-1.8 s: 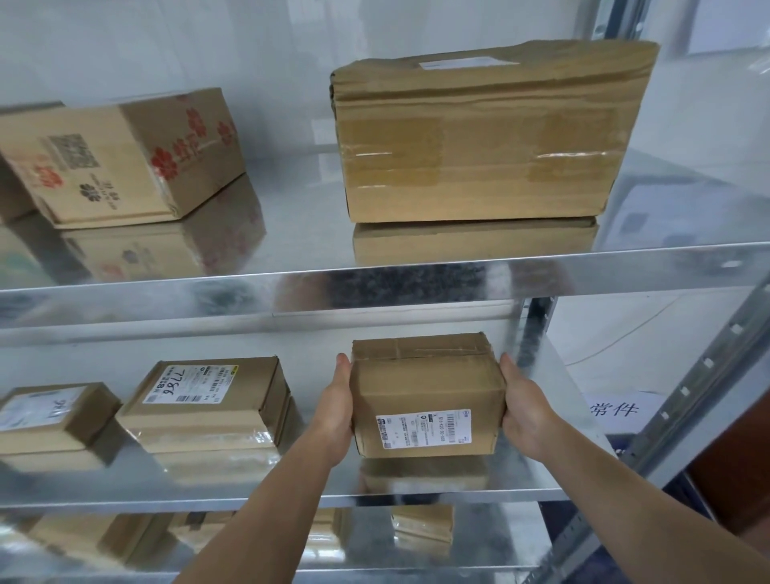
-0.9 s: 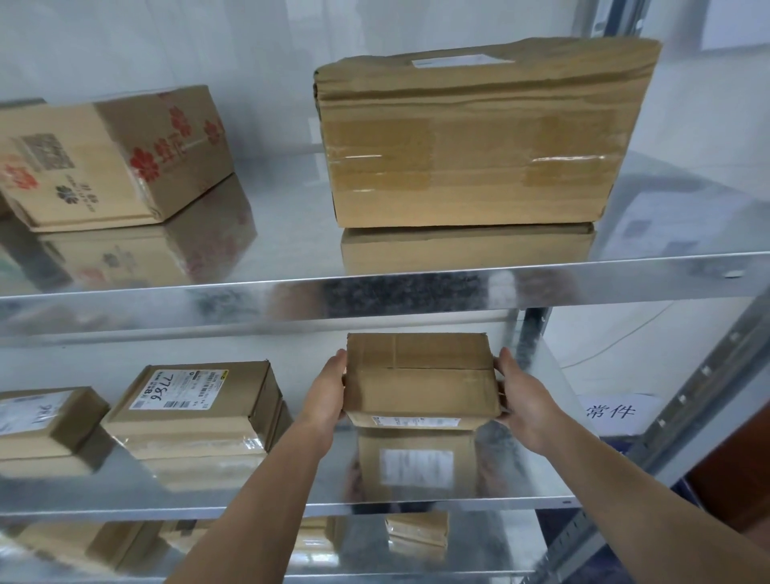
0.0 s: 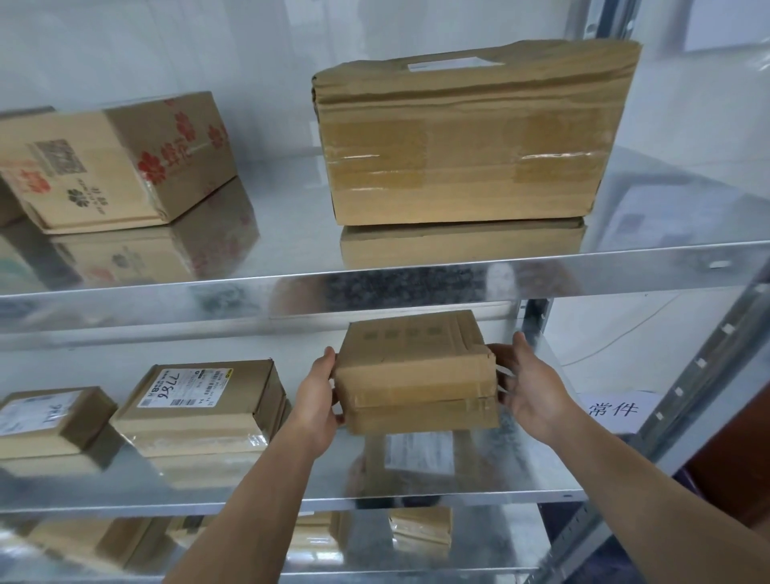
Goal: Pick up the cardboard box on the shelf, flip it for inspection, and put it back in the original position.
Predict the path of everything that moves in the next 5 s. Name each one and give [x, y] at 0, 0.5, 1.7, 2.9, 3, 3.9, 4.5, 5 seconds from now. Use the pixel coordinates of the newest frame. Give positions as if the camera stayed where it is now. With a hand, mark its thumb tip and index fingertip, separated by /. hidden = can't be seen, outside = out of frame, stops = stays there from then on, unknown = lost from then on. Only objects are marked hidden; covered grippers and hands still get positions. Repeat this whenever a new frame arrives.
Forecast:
small cardboard box with white label and green lettering: [416, 372] [415, 372] [413, 384] [410, 392] [410, 392] [405, 394] [407, 389] [406, 398]
left hand: [332, 351]/[356, 358] [326, 351]/[366, 349] [321, 350]/[354, 350] [355, 365]/[399, 373] [355, 366]/[399, 374] [347, 369]/[390, 376] [352, 359]/[371, 357] [359, 371]/[389, 384]
right hand: [514, 336]/[480, 353] [492, 333]/[461, 350] [483, 387]/[479, 365] [461, 362]/[417, 388] [459, 366]/[417, 395] [449, 370]/[416, 399] [440, 366]/[417, 384] [446, 372]/[430, 367]

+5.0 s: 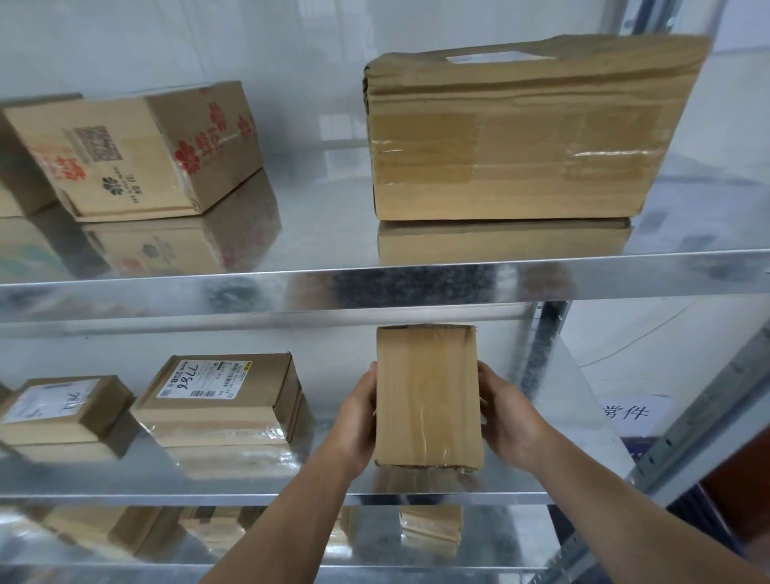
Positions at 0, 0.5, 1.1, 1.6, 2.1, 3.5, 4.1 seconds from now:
small cardboard box with white label and green lettering: [428, 396] [432, 399] [439, 398] [440, 408] [438, 409] [429, 404] [426, 399]
left hand: [383, 368]/[412, 381] [383, 364]/[416, 377] [393, 353]/[409, 362] [387, 370]/[423, 380] [386, 372]/[422, 382] [374, 354]/[399, 352] [368, 358]/[386, 359]
right hand: [468, 371]/[451, 365] [472, 360]/[459, 346] [474, 345]/[443, 352] [487, 355]/[439, 371] [484, 356]/[436, 372] [469, 356]/[448, 343] [468, 360]/[454, 351]

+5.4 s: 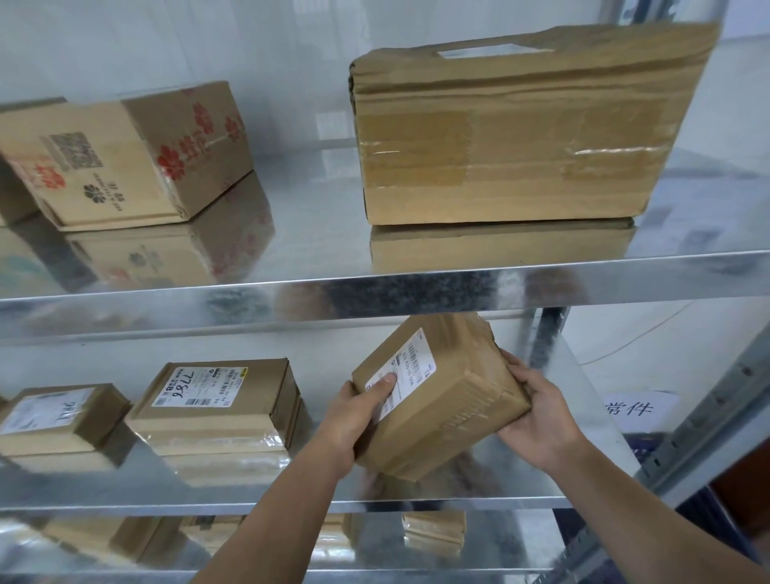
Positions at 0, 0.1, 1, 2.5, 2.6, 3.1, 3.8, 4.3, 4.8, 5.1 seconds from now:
small cardboard box with white label and green lettering: [439, 395] [440, 393] [437, 411] [429, 398] [433, 402] [439, 402] [438, 402] [436, 402] [431, 389] [427, 394]
left hand: [394, 372]/[382, 383] [389, 379]/[380, 388] [373, 383]/[371, 387] [363, 387]/[368, 388] [360, 379]/[369, 385] [376, 370]/[379, 383] [377, 370]/[380, 383] [378, 369]/[380, 383] [344, 382]/[352, 400] [353, 375]/[369, 381]
right hand: [501, 365]/[487, 345] [505, 372]/[498, 350] [481, 380]/[474, 398] [485, 357]/[476, 380] [492, 348]/[480, 377] [485, 361]/[482, 369] [478, 368]/[482, 375] [477, 366]/[482, 374] [494, 371]/[482, 377] [498, 387]/[491, 383]

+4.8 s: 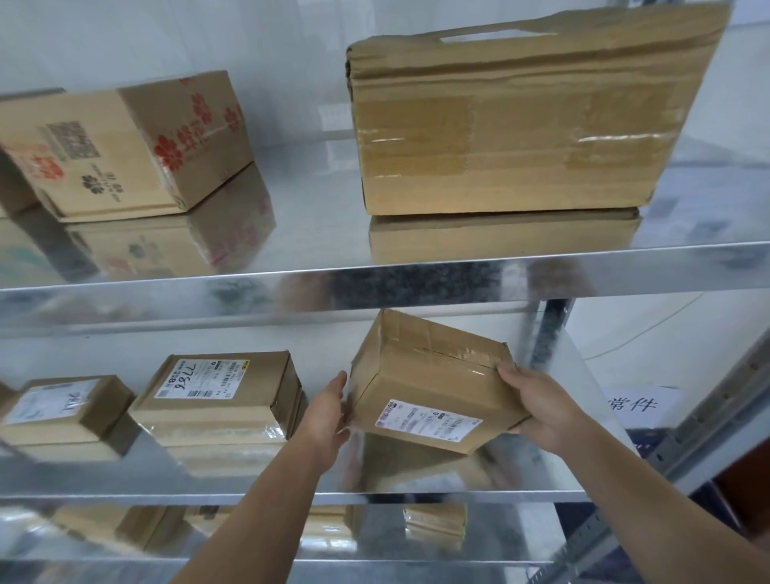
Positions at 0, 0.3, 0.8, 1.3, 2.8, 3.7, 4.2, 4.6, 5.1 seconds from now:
small cardboard box with white label and green lettering: [432, 383] [427, 388] [428, 391] [434, 394] [443, 391] [438, 414] [436, 412] [436, 399] [430, 414]
left hand: [345, 375]/[353, 393] [354, 368]/[369, 374] [383, 344]/[376, 356] [387, 342]/[381, 361] [368, 392]/[389, 404] [382, 377]/[376, 390] [380, 374]/[377, 387] [379, 384]/[369, 383] [367, 380]/[365, 385]
right hand: [496, 365]/[484, 371] [499, 381]/[492, 377] [481, 356]/[462, 369] [455, 344]/[460, 360] [512, 359]/[493, 363] [470, 368]/[470, 391] [471, 367]/[473, 392] [492, 343]/[488, 370] [479, 374]/[479, 387]

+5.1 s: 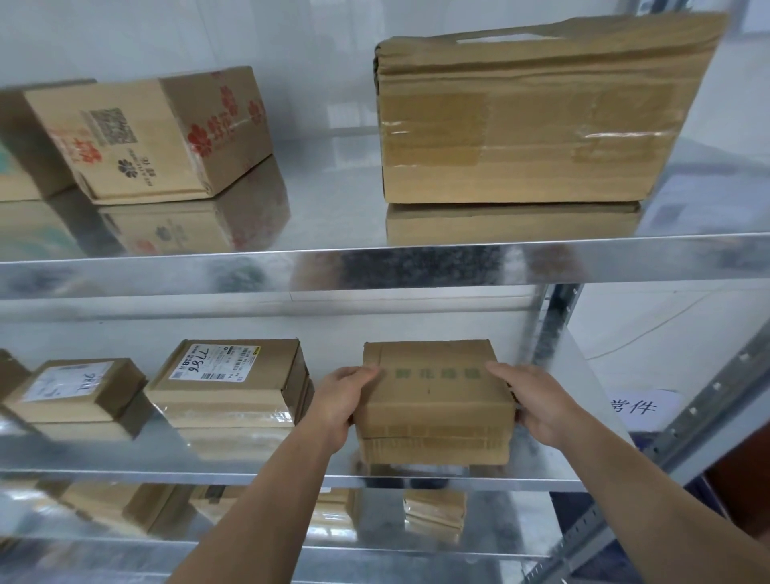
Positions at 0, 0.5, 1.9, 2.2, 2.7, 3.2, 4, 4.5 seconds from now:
small cardboard box with white label and green lettering: [434, 401] [437, 410] [437, 393] [438, 398] [437, 400] [434, 400] [448, 380] [449, 383]
left hand: [375, 366]/[372, 372] [395, 381]/[386, 387] [376, 349]/[372, 362] [387, 364]/[380, 373] [388, 365]/[386, 375] [390, 365]/[387, 374] [388, 381]/[391, 378] [392, 362]/[419, 366]
right hand: [483, 364]/[482, 377] [468, 384]/[466, 395] [500, 337]/[486, 353] [476, 351]/[481, 354] [473, 363]/[478, 358] [472, 362]/[479, 359] [514, 356]/[512, 355] [511, 367]/[496, 366]

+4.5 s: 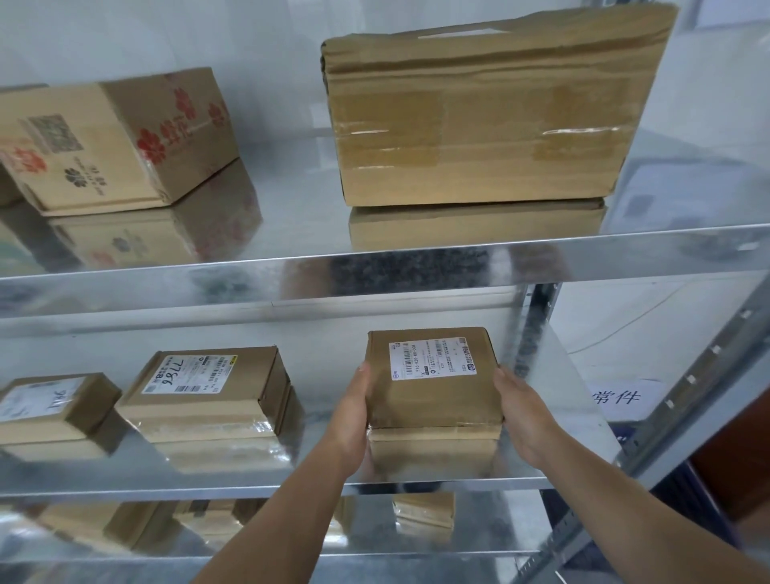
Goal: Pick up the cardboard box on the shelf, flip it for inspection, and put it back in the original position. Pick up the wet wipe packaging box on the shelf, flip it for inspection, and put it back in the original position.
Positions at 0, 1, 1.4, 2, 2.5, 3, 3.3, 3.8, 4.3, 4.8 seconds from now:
left hand: [370, 367]/[398, 369] [253, 382]/[268, 384] outside outside outside outside outside outside outside outside
right hand: [491, 367]/[477, 366] [361, 338]/[353, 344] [112, 468]/[113, 489] outside outside outside outside outside outside outside

